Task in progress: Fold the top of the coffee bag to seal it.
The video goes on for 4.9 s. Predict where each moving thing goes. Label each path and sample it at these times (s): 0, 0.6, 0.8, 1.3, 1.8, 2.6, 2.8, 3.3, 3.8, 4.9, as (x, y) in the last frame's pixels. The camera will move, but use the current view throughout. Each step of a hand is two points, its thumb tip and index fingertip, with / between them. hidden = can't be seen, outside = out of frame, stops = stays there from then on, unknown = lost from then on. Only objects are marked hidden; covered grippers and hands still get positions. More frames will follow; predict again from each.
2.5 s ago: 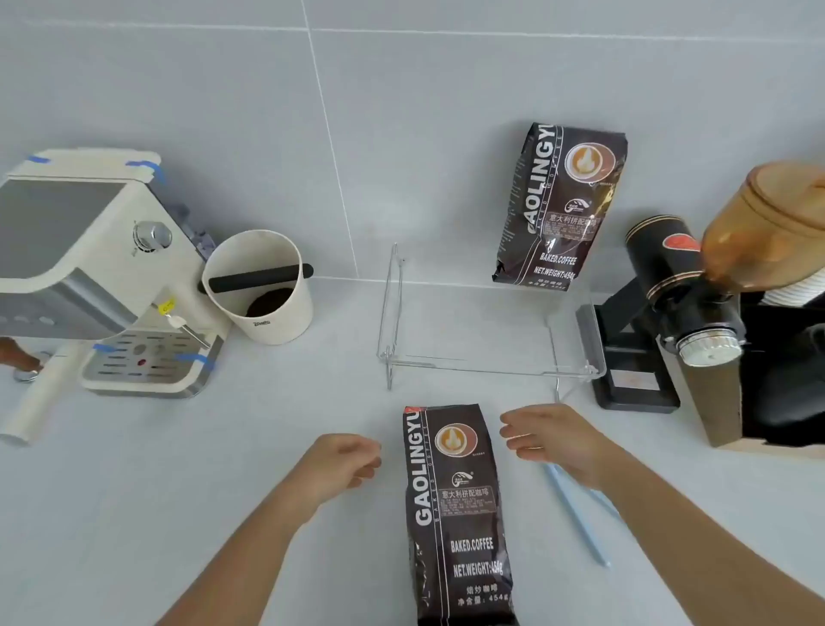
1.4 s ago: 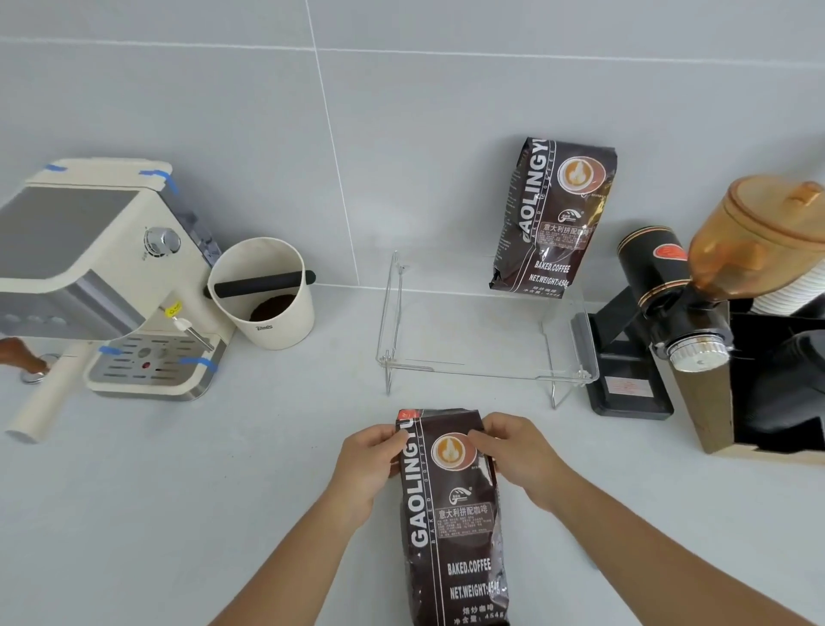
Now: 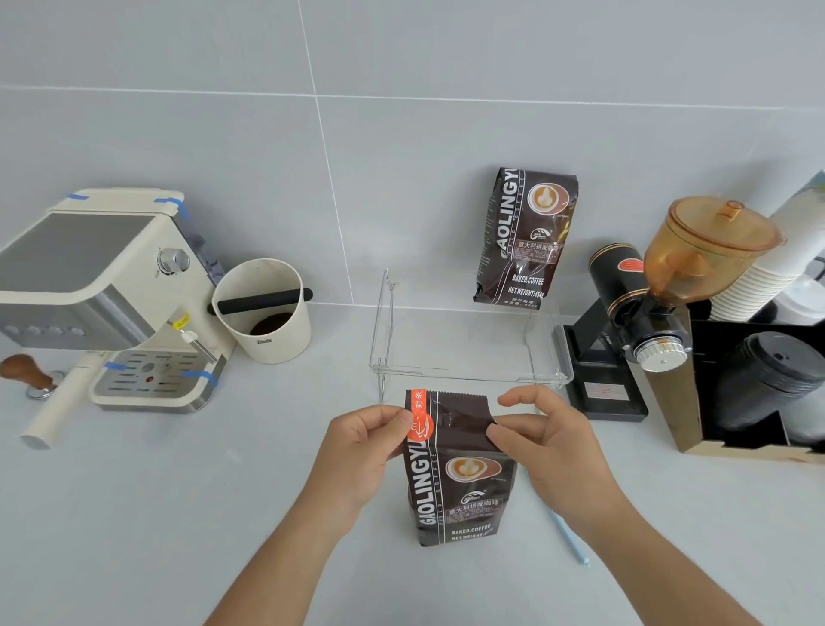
dark brown coffee bag: (459, 480) (458, 489) (457, 496) (457, 500) (453, 508) (459, 505) (459, 508) (458, 514) (463, 512) (465, 502)
left hand: (408, 417)/(424, 423) (412, 436)/(411, 411) (419, 445)/(429, 404) (422, 440)/(425, 449) (446, 441)/(451, 444) (432, 480)/(439, 453) (433, 480)/(433, 459) (446, 469)/(456, 464) (455, 462)/(458, 474) (418, 467)/(429, 468)
right hand: (490, 429)/(498, 406) (485, 434)/(477, 415) (478, 442)/(467, 430) (481, 438)/(478, 453) (464, 443)/(462, 454) (474, 439)/(465, 443) (464, 460)/(459, 456) (471, 467)/(470, 474) (477, 458)/(501, 476) (583, 465)/(576, 469)

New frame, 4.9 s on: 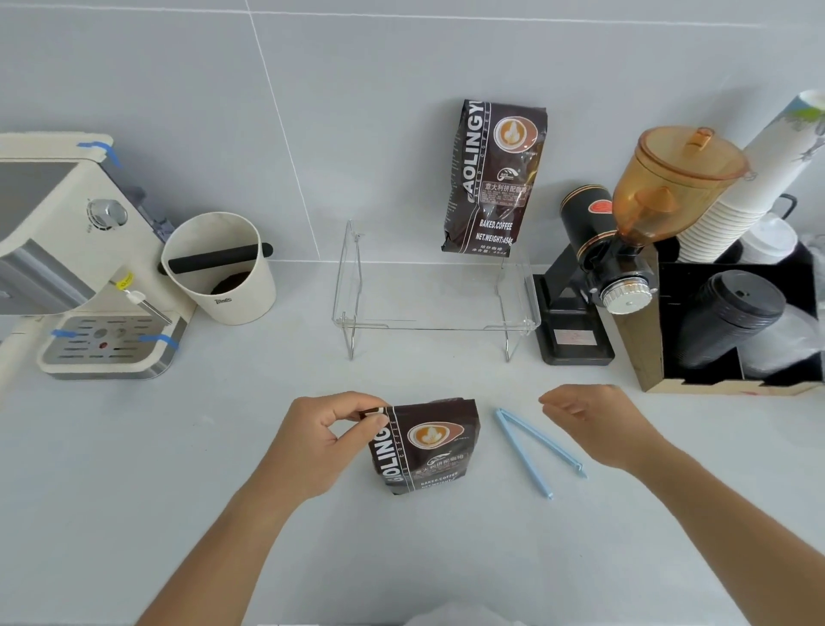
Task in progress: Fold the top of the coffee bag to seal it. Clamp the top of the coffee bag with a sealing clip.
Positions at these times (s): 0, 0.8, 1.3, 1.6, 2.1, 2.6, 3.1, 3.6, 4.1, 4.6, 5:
light blue sealing clip: (534, 447) (529, 453) (525, 406) (509, 365) (421, 389) (418, 390) (420, 393) (424, 394) (423, 396) (420, 396) (426, 398)
left hand: (379, 416)/(389, 416) (377, 428)/(391, 414) (368, 415)/(382, 405) (374, 396)/(390, 386) (378, 393)/(371, 344) (372, 399)/(380, 363) (371, 404)/(382, 372) (373, 402)/(382, 370) (393, 400)/(399, 369) (387, 400)/(394, 376) (399, 403)/(409, 374)
right hand: (547, 408)/(540, 412) (584, 464)/(579, 473) (592, 426)/(588, 436) (582, 382)/(574, 390) (493, 365)/(486, 364) (481, 366)/(469, 369) (480, 370)/(466, 369) (470, 446)/(458, 366) (471, 420)/(460, 372) (467, 413)/(457, 377) (474, 417)/(460, 371)

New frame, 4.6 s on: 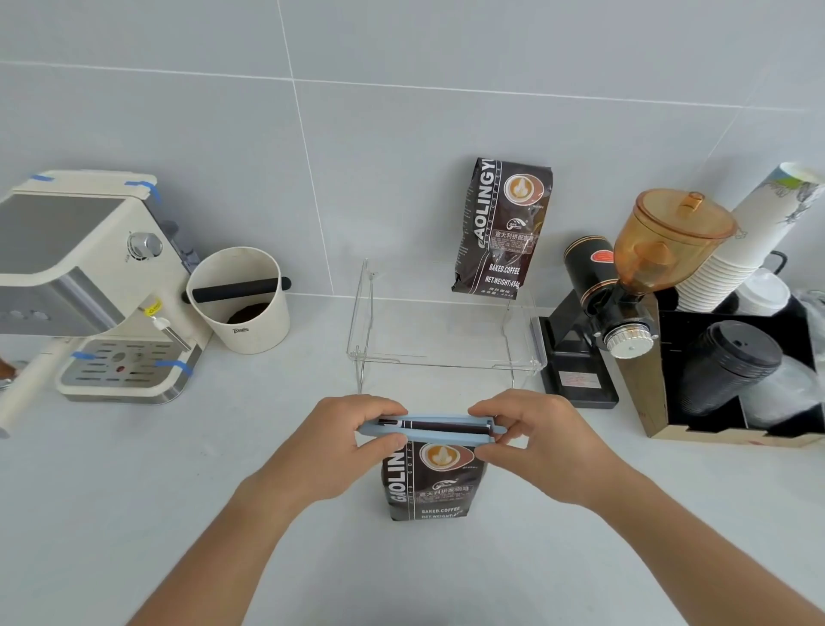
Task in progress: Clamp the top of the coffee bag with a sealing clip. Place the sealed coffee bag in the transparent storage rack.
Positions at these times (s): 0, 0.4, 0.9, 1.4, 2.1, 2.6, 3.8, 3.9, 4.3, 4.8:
dark brown coffee bag: (432, 475) (433, 475) (436, 474) (439, 474) (434, 478) (432, 475) (417, 396) (415, 369) (413, 278) (408, 240)
light blue sealing clip: (432, 430) (438, 432) (443, 432) (449, 433) (441, 437) (435, 430) (420, 339) (421, 307) (421, 216) (414, 196)
left hand: (400, 433)/(407, 409) (412, 436)/(422, 408) (421, 434)/(428, 410) (424, 433)/(432, 420) (416, 440)/(422, 419) (400, 473)/(402, 434) (395, 422)/(380, 363) (392, 396)/(376, 337) (389, 302)/(374, 245) (389, 261)/(380, 219)
right hand: (478, 448)/(468, 412) (484, 453)/(472, 407) (488, 449)/(477, 409) (493, 437)/(498, 441) (487, 444)/(490, 446) (471, 471)/(460, 421) (451, 414)/(445, 371) (450, 389)/(445, 347) (446, 299)/(443, 261) (434, 260)/(428, 228)

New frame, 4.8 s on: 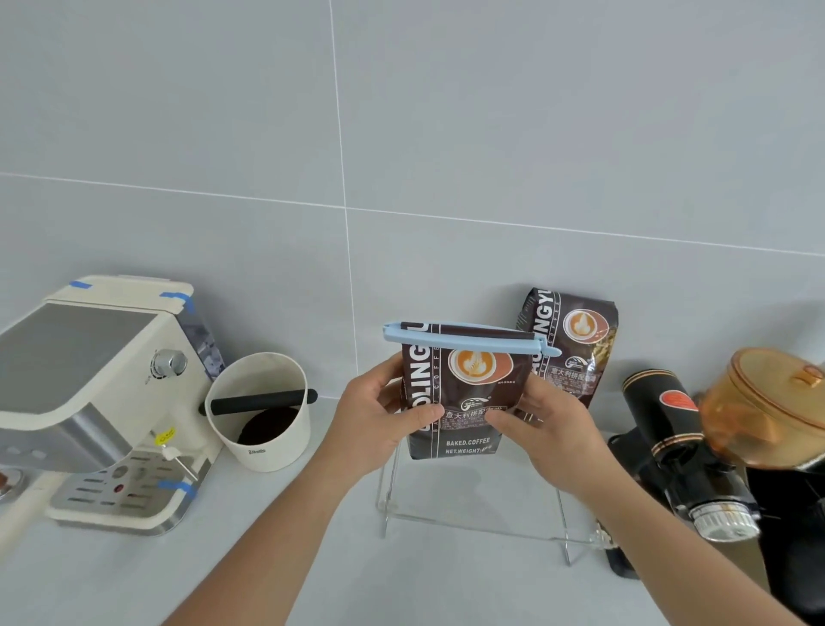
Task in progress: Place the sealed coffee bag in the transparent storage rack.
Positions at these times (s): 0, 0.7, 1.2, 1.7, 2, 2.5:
dark brown coffee bag: (460, 391) (454, 377) (455, 361) (455, 353) stops
light blue sealing clip: (469, 341) (464, 333) (462, 305) (462, 287) stops
left hand: (437, 415)/(428, 362) (436, 390)/(425, 350) (438, 383)/(424, 343) (437, 381)/(423, 336) (436, 382)/(428, 343) (430, 370)/(431, 362)
right hand: (489, 414)/(486, 383) (479, 396)/(474, 367) (484, 389)/(479, 351) (481, 384)/(482, 343) (479, 383)/(478, 347) (491, 375)/(472, 355)

